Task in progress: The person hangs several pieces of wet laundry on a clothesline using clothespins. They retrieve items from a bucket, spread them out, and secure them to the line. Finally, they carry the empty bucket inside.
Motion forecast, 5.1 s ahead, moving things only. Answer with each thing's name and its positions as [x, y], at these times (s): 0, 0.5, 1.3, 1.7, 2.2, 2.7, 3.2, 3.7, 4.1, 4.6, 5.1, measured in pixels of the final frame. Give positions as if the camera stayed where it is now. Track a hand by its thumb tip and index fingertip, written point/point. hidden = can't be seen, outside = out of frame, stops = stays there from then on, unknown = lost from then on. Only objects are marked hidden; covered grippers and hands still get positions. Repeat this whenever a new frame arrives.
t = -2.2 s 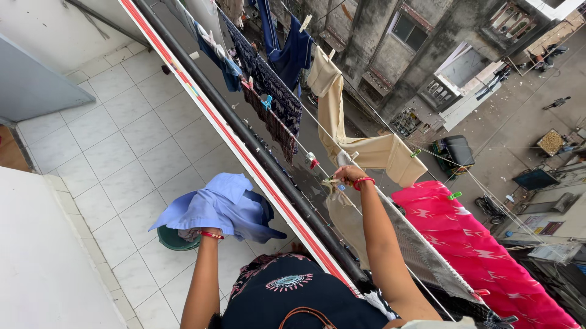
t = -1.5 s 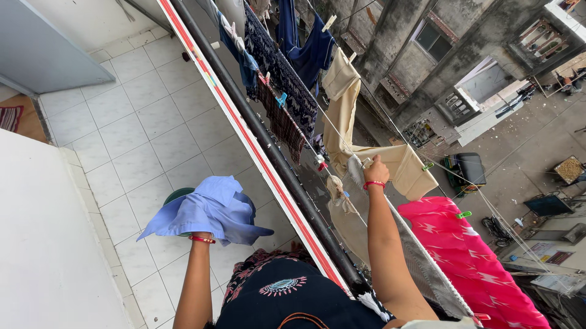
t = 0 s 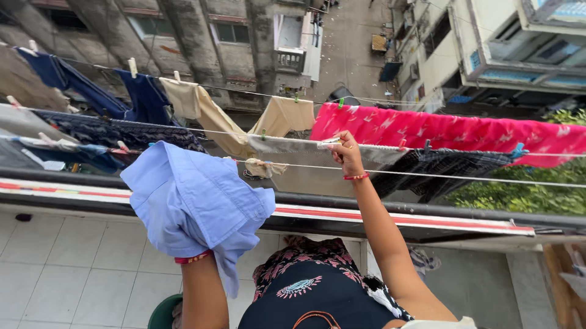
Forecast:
light blue shirt: [197, 206] [364, 206] [516, 284] outside outside outside outside outside outside outside outside
white clothespin: [328, 143] outside outside outside hidden hidden hidden hidden hidden hidden hidden
left hand: [177, 200]/[180, 188] [357, 192]/[364, 189] [535, 270]/[539, 271] outside outside outside outside outside outside outside outside
right hand: [331, 145]/[337, 138] outside outside outside outside outside outside outside outside outside outside

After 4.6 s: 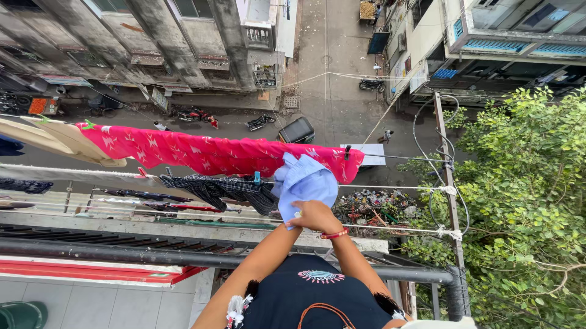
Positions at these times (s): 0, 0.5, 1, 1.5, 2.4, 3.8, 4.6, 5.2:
light blue shirt: [305, 185] [301, 189] [316, 173] [321, 173] [334, 167] [283, 170] [330, 179] [305, 174]
white clothespin: hidden hidden [358, 173] [381, 163] [378, 181] [318, 176] [380, 183] [346, 184]
yellow clothespin: hidden hidden [376, 163] [403, 153] [396, 182] hidden hidden hidden
left hand: [317, 180]/[312, 171] [320, 185]/[315, 176] [295, 187]/[287, 177] [306, 181]/[314, 161] [312, 135]/[315, 134] [266, 157]/[266, 154] [300, 160]/[304, 157] [277, 153]/[274, 145]
right hand: [287, 227]/[292, 204] [298, 237]/[292, 210] [356, 159]/[353, 156] [378, 146]/[373, 140] [387, 169]/[385, 167] [321, 163]/[320, 163] [387, 168]/[390, 167] [344, 170]/[344, 170]

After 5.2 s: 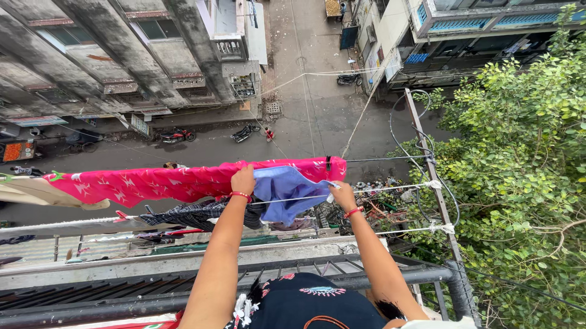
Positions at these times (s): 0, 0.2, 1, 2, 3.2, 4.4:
light blue shirt: [288, 192] [309, 193] [348, 180] [336, 202] stops
white clothespin: [331, 196] [348, 189] [411, 166] [381, 207] hidden [403, 188]
left hand: [257, 175]/[252, 167] [269, 186]/[271, 178] [317, 153]/[310, 151] [289, 220]/[300, 209] [295, 232]/[298, 226] [294, 228]/[298, 222]
right hand: [327, 182]/[327, 182] [351, 174]/[351, 173] [411, 149]/[410, 151] [378, 192]/[379, 191] [418, 200]/[421, 203] [395, 187]/[407, 187]

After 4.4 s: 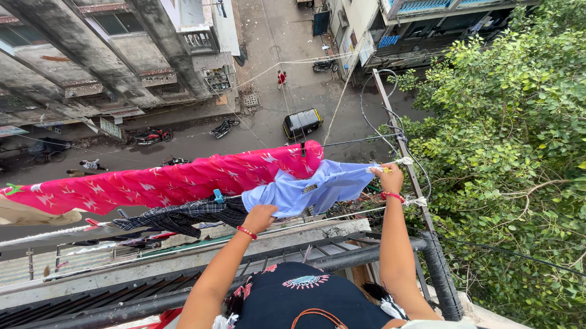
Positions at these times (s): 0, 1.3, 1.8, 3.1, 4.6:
light blue shirt: [311, 188] [313, 185] [318, 183] [321, 189] [307, 222]
yellow clothespin: [387, 170] [378, 164] [378, 166] hidden [256, 208]
left hand: [274, 217]/[277, 211] [272, 212]/[276, 204] [257, 173]/[259, 168] [258, 212]/[264, 203] [199, 318]/[200, 313]
right hand: [369, 167]/[380, 165] [373, 165]/[378, 157] [380, 170]/[378, 154] [263, 199]/[264, 190] [261, 277]/[260, 266]

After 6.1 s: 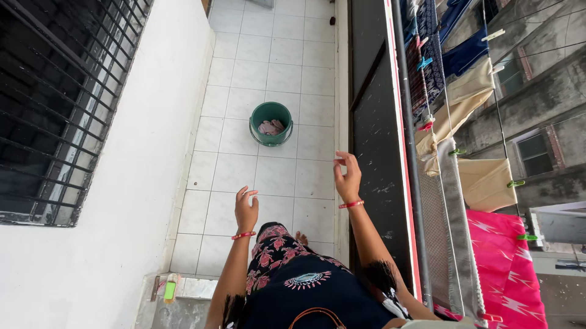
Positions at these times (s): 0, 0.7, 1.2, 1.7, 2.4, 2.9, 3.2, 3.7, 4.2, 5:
pale pink garment: [271, 127] [271, 127] [271, 127] [267, 126] [244, 58] [242, 21] [256, 25] outside outside outside
left hand: [255, 198]/[256, 193] [263, 112]/[265, 112] [267, 109]/[267, 112] [260, 136]/[263, 136] [228, 48]/[235, 53] [235, 15]/[234, 18] outside outside [305, 36]/[307, 29] [283, 5]/[285, 4]
right hand: [337, 163]/[337, 155] [300, 89]/[298, 88] [280, 105]/[278, 103] [269, 120]/[272, 125] [278, 29]/[270, 40] [261, 12]/[264, 11] [261, 35]/[258, 40] outside outside outside

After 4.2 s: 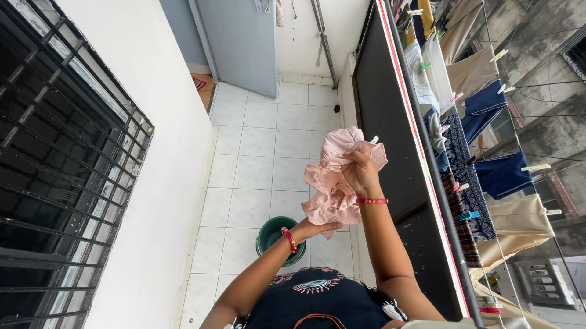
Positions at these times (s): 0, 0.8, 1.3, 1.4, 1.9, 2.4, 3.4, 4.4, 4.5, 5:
pale pink garment: [339, 178] [342, 174] [356, 173] [358, 174] [317, 181] [295, 161] [284, 170] [280, 167] [285, 169] [295, 178]
left hand: [339, 226]/[338, 206] [305, 172]/[307, 168] [309, 174]/[312, 171] [295, 167]/[303, 167] [302, 145]/[317, 144] [296, 141]/[306, 135] [272, 135]/[281, 130] [258, 131]/[269, 122] [263, 134]/[274, 125] [273, 144]/[286, 138]
right hand: [350, 152]/[351, 143] [396, 155]/[401, 157] [369, 169]/[372, 163] [382, 164]/[384, 159] [353, 171]/[350, 175] [309, 205]/[298, 196] [338, 180]/[338, 181] [403, 205]/[414, 191] [387, 195]/[394, 184] [307, 192]/[304, 184]

